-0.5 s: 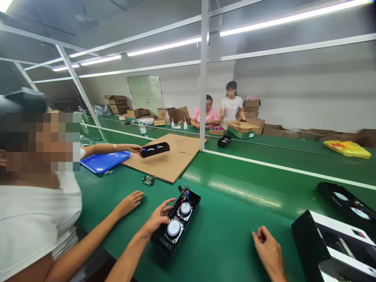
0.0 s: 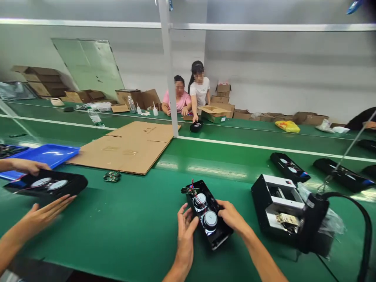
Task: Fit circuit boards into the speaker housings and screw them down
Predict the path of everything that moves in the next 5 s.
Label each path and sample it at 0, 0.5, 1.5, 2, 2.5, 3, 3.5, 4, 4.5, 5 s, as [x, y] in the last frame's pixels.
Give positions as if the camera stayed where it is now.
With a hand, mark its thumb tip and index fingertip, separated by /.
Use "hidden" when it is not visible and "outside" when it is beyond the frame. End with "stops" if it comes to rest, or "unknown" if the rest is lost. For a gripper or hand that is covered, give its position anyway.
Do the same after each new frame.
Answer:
black speaker housing: [206, 213] [218, 229] [220, 233] [222, 233] [222, 228] [223, 228] [223, 228] [225, 222] stops
small green circuit board: [189, 190] [189, 190] [229, 220] [232, 239] [215, 240] [216, 240] hidden hidden hidden hidden
left hand: [194, 214]/[184, 204] [200, 209]/[199, 201] [202, 214]/[204, 213] [202, 225]/[208, 226] [211, 255]/[212, 228] [209, 245]/[213, 235] [207, 245]/[217, 236] [213, 242]/[216, 233] [215, 234]/[208, 227] [218, 234]/[210, 228]
right hand: [220, 216]/[207, 206] [232, 217]/[217, 208] [231, 214]/[227, 211] [235, 238]/[226, 235] [229, 243]/[215, 245] [230, 250]/[214, 242] [229, 249]/[215, 240] [228, 241]/[213, 233] [222, 232]/[217, 227] [219, 231]/[216, 226]

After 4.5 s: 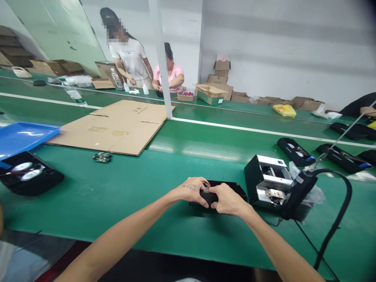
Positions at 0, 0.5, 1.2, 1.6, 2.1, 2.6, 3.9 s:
black speaker housing: [217, 196] [218, 196] [216, 204] [216, 202] [219, 202] [217, 202] [220, 200]
black electric screwdriver: [298, 194] [298, 194] [295, 193] [354, 206] [290, 194] [240, 192] [304, 182]
left hand: [209, 208]/[202, 202] [211, 207]/[204, 203] [206, 218]/[203, 215] [208, 216]/[205, 212] [211, 219]/[209, 213] [214, 218]/[216, 212] [225, 222]/[223, 209]
right hand: [215, 205]/[210, 202] [212, 205]/[209, 201] [284, 195]/[296, 193] [310, 188]/[329, 184] [263, 191]/[270, 182] [215, 192]/[223, 178] [280, 179]/[289, 178]

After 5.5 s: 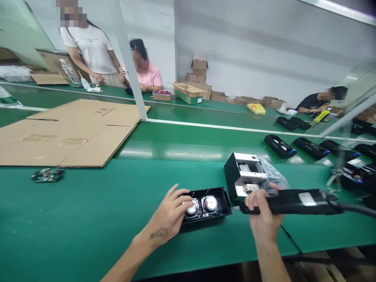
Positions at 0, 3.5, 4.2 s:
black speaker housing: [201, 206] [194, 143] [194, 143]
black speaker housing: hidden [64, 220] [120, 208]
left hand: [183, 209]/[195, 208] [158, 205]/[164, 197] [106, 211]/[99, 190]

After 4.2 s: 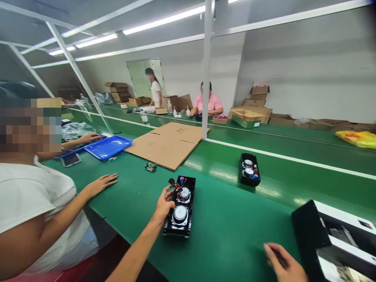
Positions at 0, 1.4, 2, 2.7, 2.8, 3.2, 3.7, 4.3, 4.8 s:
black speaker housing: [182, 206] [249, 251] [251, 252] [252, 254] [252, 254] [251, 253] [256, 246] [253, 241] [253, 239]
small green circuit board: [175, 185] [232, 268] [251, 270] [242, 265] [242, 265] hidden hidden hidden hidden
left hand: [174, 204]/[173, 186] [221, 222]/[226, 219] [227, 241]/[230, 222] [230, 266]/[236, 262] [231, 266]/[237, 262] [231, 267]/[240, 261] [236, 259]/[236, 252] [242, 249]/[231, 230] [246, 252]/[232, 235]

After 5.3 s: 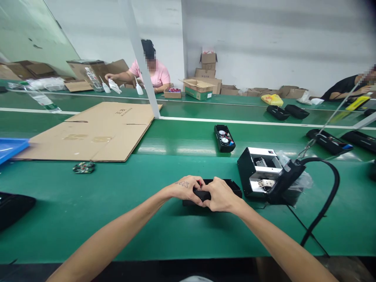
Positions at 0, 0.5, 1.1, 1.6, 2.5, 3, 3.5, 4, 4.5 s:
black speaker housing: [212, 193] [212, 194] [213, 202] [216, 197] stops
black electric screwdriver: [286, 181] [286, 181] [286, 181] [324, 189] [243, 185] [270, 182] [295, 179] [317, 176] [284, 187]
left hand: [206, 207]/[195, 200] [206, 206]/[195, 199] [202, 218]/[199, 214] [205, 214]/[203, 210] [208, 213]/[210, 208] [209, 211]/[212, 204] [208, 208]/[217, 196] [216, 217]/[214, 201] [217, 211]/[216, 205]
right hand: [206, 203]/[203, 197] [202, 204]/[202, 197] [280, 189]/[304, 187] [292, 178]/[299, 180] [218, 187]/[223, 176] unknown

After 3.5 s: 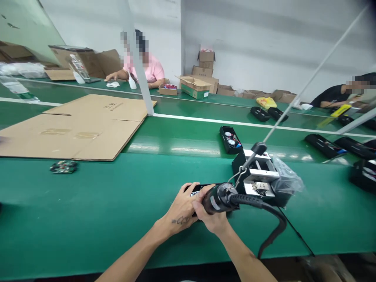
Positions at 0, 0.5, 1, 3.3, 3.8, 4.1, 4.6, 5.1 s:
black speaker housing: [206, 201] [211, 202] [209, 201] [199, 138] stops
black speaker housing: outside outside outside outside outside [111, 203] [207, 202] [213, 215]
black electric screwdriver: [290, 185] [311, 182] [280, 193] [280, 185] stops
left hand: [202, 211]/[211, 200] [209, 221]/[208, 204] [210, 215]/[209, 209] [181, 160]/[181, 157] [64, 206]/[60, 204] [116, 190]/[115, 186] [183, 195]/[184, 186] [191, 198]/[193, 192]

